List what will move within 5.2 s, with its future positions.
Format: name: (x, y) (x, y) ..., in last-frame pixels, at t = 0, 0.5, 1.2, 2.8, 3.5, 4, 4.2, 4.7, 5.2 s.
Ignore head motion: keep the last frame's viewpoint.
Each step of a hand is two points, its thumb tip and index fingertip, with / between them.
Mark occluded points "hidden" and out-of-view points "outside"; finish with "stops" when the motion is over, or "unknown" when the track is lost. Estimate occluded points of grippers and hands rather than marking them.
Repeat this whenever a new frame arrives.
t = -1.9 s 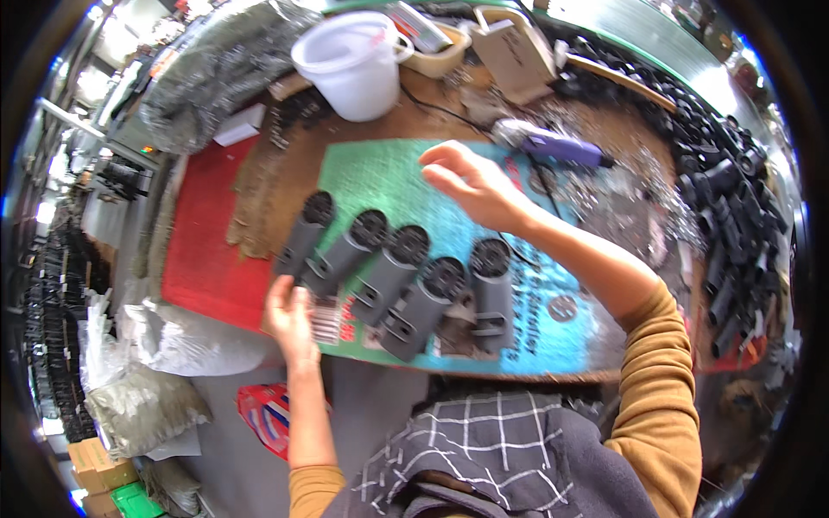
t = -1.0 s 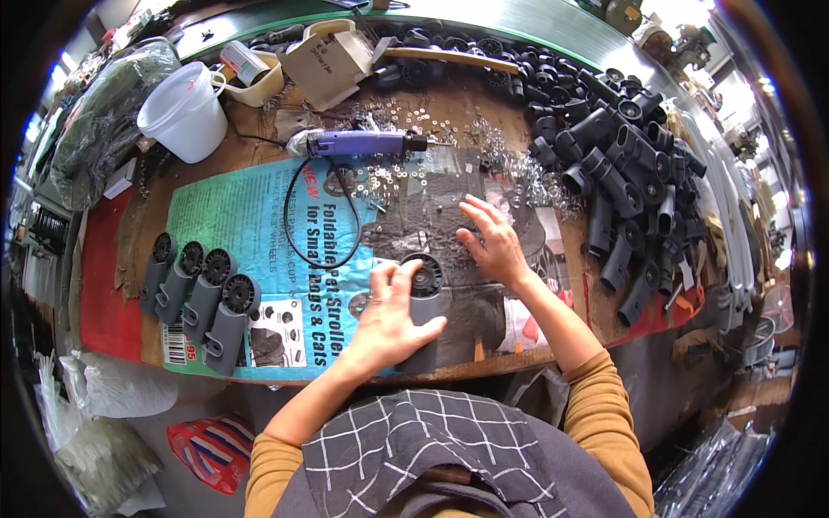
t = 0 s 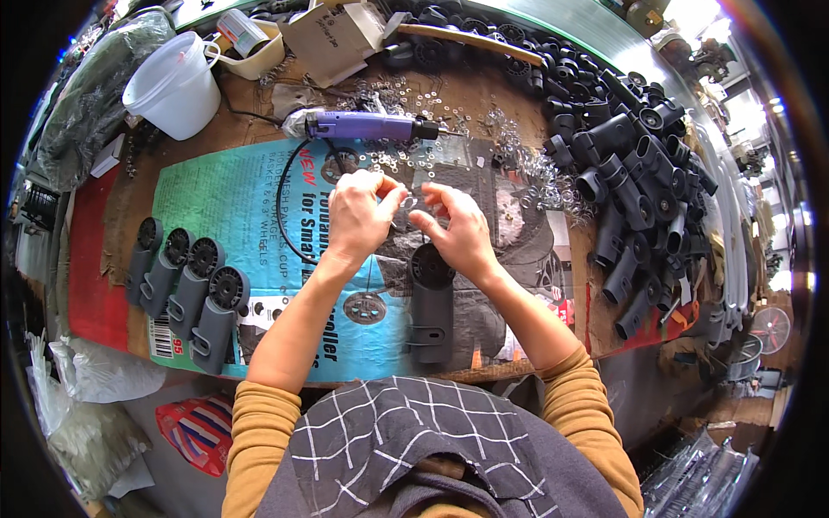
grey plastic hinge housing: (431, 304) (431, 308) (426, 305) (433, 312) (435, 317) (450, 314) (444, 314) (419, 327) (420, 318)
black round hinge cap with tube socket: hidden hidden (561, 157) (436, 261) (450, 269) (455, 289) (449, 291) (414, 267) (413, 275)
small metal coil spring: (409, 202) (437, 265) (426, 269) hidden hidden hidden hidden hidden hidden
left hand: (406, 194)/(395, 192) (439, 295)/(422, 240) (415, 212)/(408, 175) (431, 290)/(416, 246) (457, 251)/(442, 263) (466, 333)/(436, 278) (462, 336)/(425, 283) (436, 276)/(411, 237) (440, 285)/(420, 246)
right hand: (415, 211)/(426, 195) (445, 269)/(440, 250) (551, 172)/(567, 162) (448, 277)/(438, 249) (452, 284)/(461, 241) (449, 338)/(450, 293) (447, 336)/(452, 303) (427, 289)/(430, 283) (436, 175)/(441, 170)

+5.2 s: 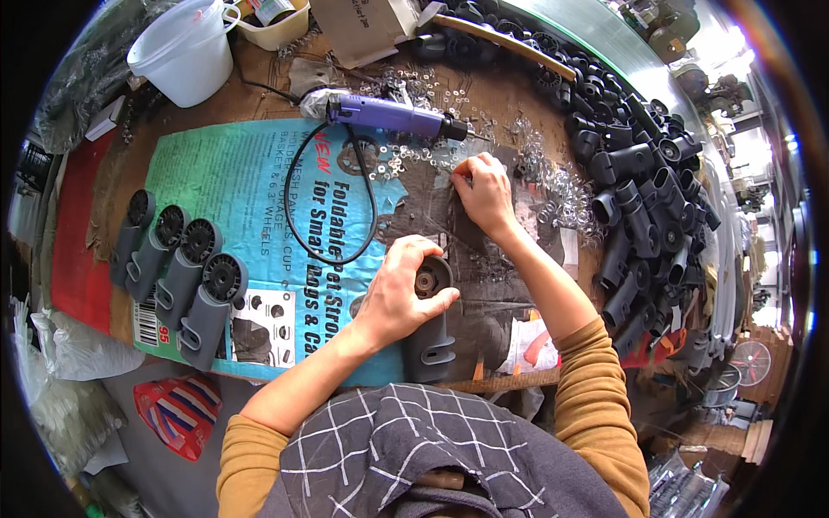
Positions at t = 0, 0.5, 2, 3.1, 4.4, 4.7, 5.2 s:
purple electric screwdriver: (386, 117) (386, 117) (369, 110) (593, 286) (539, 323) (532, 325) (514, 313)
left hand: (452, 294)/(436, 252) (450, 295)/(428, 246) (448, 284)/(434, 279) (450, 282)/(441, 274) (447, 286)/(438, 273) (444, 284)/(439, 257) (444, 283)/(440, 247)
right hand: (454, 176)/(460, 172) (431, 277)/(438, 273) (391, 133)/(388, 98) (624, 293)/(604, 210) (553, 352)/(499, 268) (526, 350)/(533, 236) (509, 369)/(515, 245)

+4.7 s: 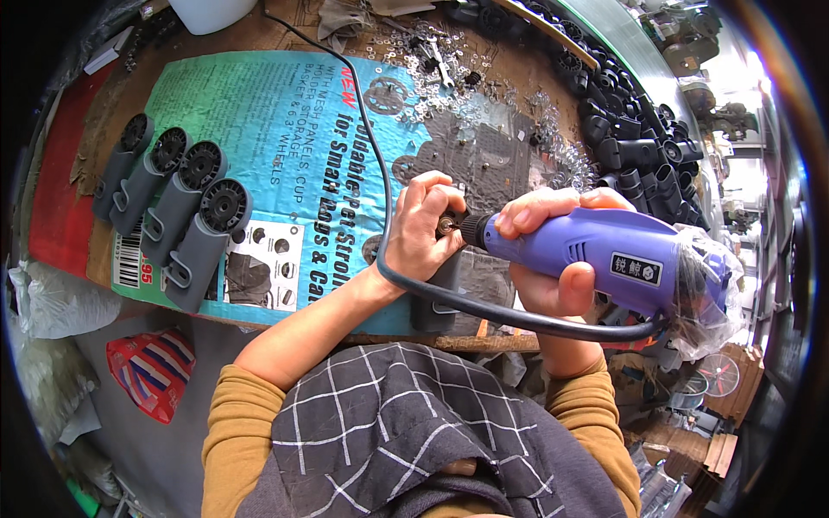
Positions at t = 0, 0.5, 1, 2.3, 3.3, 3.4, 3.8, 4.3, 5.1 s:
grey plastic hinge housing: (437, 278) (442, 283) (442, 279) (592, 265) (595, 280) stops
grey plastic hinge housing: (206, 245) (206, 245) (206, 245) (215, 228) (440, 264) (440, 264) (440, 264) (440, 264) (436, 271)
purple electric screwdriver: (596, 251) (587, 243) (568, 69) (420, 60) stops
small metal coil spring: hidden hidden hidden hidden (474, 159) (470, 163) (472, 176) (473, 188) (457, 225)
left hand: (457, 235)/(457, 206) (457, 234)/(457, 197) (460, 227)/(460, 200) (245, 230)/(222, 169) (459, 165)/(452, 146) (458, 165)/(453, 145) (456, 178)/(454, 160) (451, 180)/(453, 170) (451, 264)/(442, 193)
right hand: (589, 277)/(579, 183) (566, 299)/(569, 185) (534, 68)/(543, 47) (578, 245)/(604, 236) (489, 152)/(487, 161) (488, 156)/(488, 157) (476, 184)/(496, 167) (492, 186)/(487, 174) (464, 234)/(461, 215)

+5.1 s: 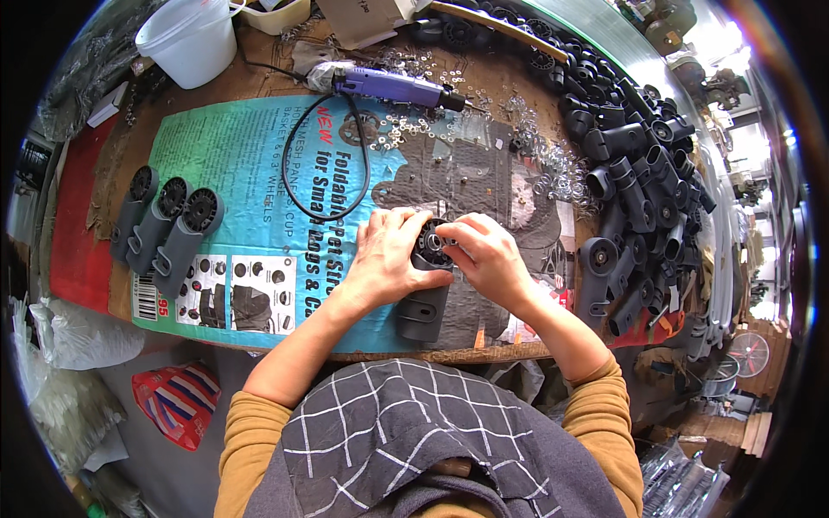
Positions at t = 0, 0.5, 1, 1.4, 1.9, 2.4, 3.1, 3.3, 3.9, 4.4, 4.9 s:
grey plastic hinge housing: (425, 287) (431, 266) (431, 271) (431, 274) (431, 274) (430, 272) (430, 275) (431, 268) (431, 282) (438, 291) (454, 288)
black round hinge cap with tube socket: (427, 31) (427, 31) (418, 32) (419, 62) (474, 218) (445, 223) (442, 215) (460, 201) (432, 226) (469, 249) (478, 280)
small metal coil spring: (437, 241) (439, 218) (430, 223) stops
left hand: (441, 279)/(425, 212) (448, 258)/(422, 200) (450, 274)/(423, 212) (444, 230)/(408, 178) (441, 242)/(427, 196) (434, 267)/(411, 202) (422, 266)/(415, 209) (424, 264)/(414, 207) (427, 252)/(412, 230) (467, 231)/(458, 226) (473, 312)/(434, 253)
right hand: (448, 248)/(442, 231) (451, 234)/(444, 194) (414, 44)/(436, 34) (424, 96)/(435, 46) (478, 249)/(489, 212) (462, 239)/(456, 202) (465, 237)/(458, 202) (476, 225)/(469, 189) (445, 251)/(436, 220) (455, 264)/(464, 218) (454, 309)/(461, 273)

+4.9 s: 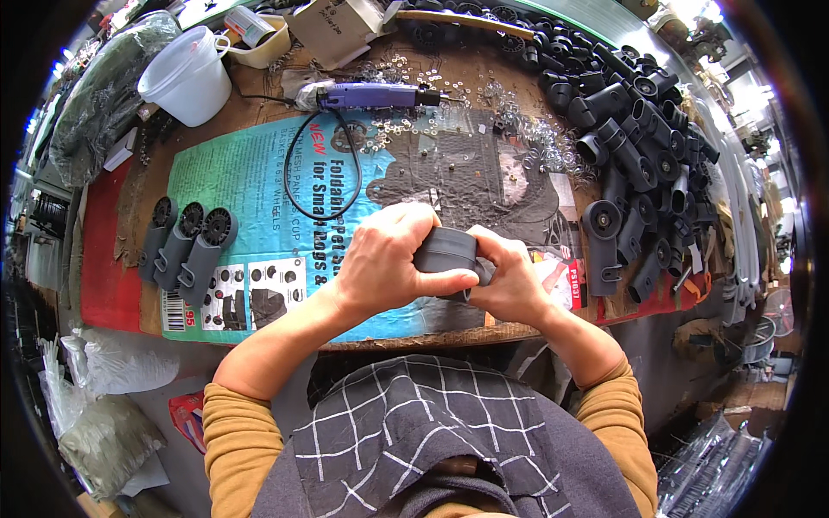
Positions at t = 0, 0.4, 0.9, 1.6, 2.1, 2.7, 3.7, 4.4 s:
grey plastic hinge housing: (446, 263) (422, 250) (459, 237) (464, 263) (464, 263) (464, 263) (464, 263) (479, 276)
black round hinge cap with tube socket: (452, 242) (413, 224) (408, 237) (415, 238) (410, 232) (407, 211) (463, 228) (483, 232)
small metal coil spring: (417, 207) (417, 207) (417, 207) (434, 241) (459, 224) (459, 222) hidden hidden
left hand: (467, 283)/(423, 233) (433, 238)/(399, 198) (422, 277)/(392, 198) (416, 266)/(403, 207) (415, 259)/(400, 202) (410, 243)/(397, 189) (466, 255)/(450, 211) (492, 217)/(470, 231)
right hand: (453, 286)/(454, 250) (427, 252)/(432, 225) (445, 254)/(460, 216) (443, 248)/(451, 233) (467, 229)/(463, 215) (452, 241)/(457, 199) (481, 238)/(471, 212) (484, 240)/(492, 209)

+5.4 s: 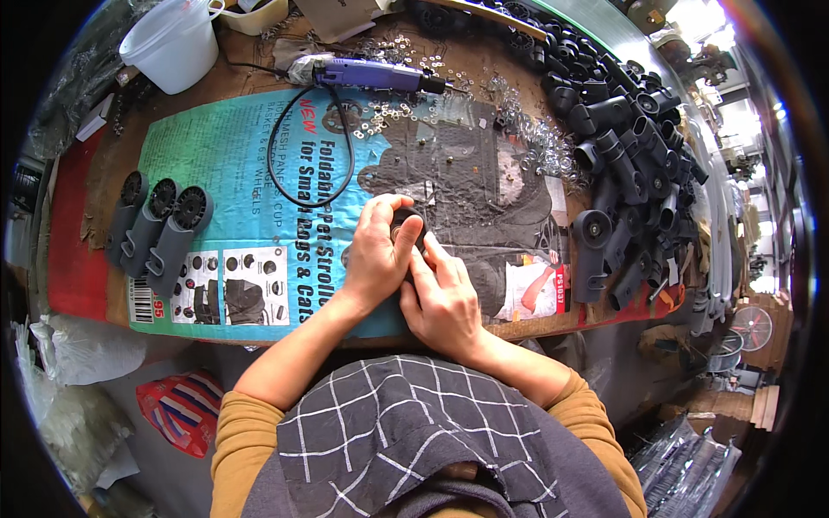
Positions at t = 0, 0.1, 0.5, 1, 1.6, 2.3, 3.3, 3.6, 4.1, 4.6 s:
grey plastic hinge housing: (412, 265) (409, 281) (409, 276) (406, 274) (405, 277) (406, 278) (406, 279) (409, 284) stops
purple electric screwdriver: (369, 75) (369, 75) (369, 75) (369, 75) (369, 75) (369, 75) (364, 69) (395, 164) (512, 147) (540, 179)
left hand: (426, 228)/(403, 202) (427, 226)/(407, 203) (432, 251)/(414, 208) (439, 249)/(408, 200) (440, 247)/(407, 200) (436, 242)/(416, 219) (438, 239)/(427, 234) (437, 238)/(426, 232) stops
right hand: (415, 276)/(419, 245) (423, 271)/(424, 238) (433, 165)/(432, 165) (420, 139)/(426, 139) (424, 210)/(425, 207) (427, 215)/(431, 215) (399, 94)/(387, 59) (418, 196)/(409, 156) (480, 163)/(504, 122) (558, 191)/(538, 119)

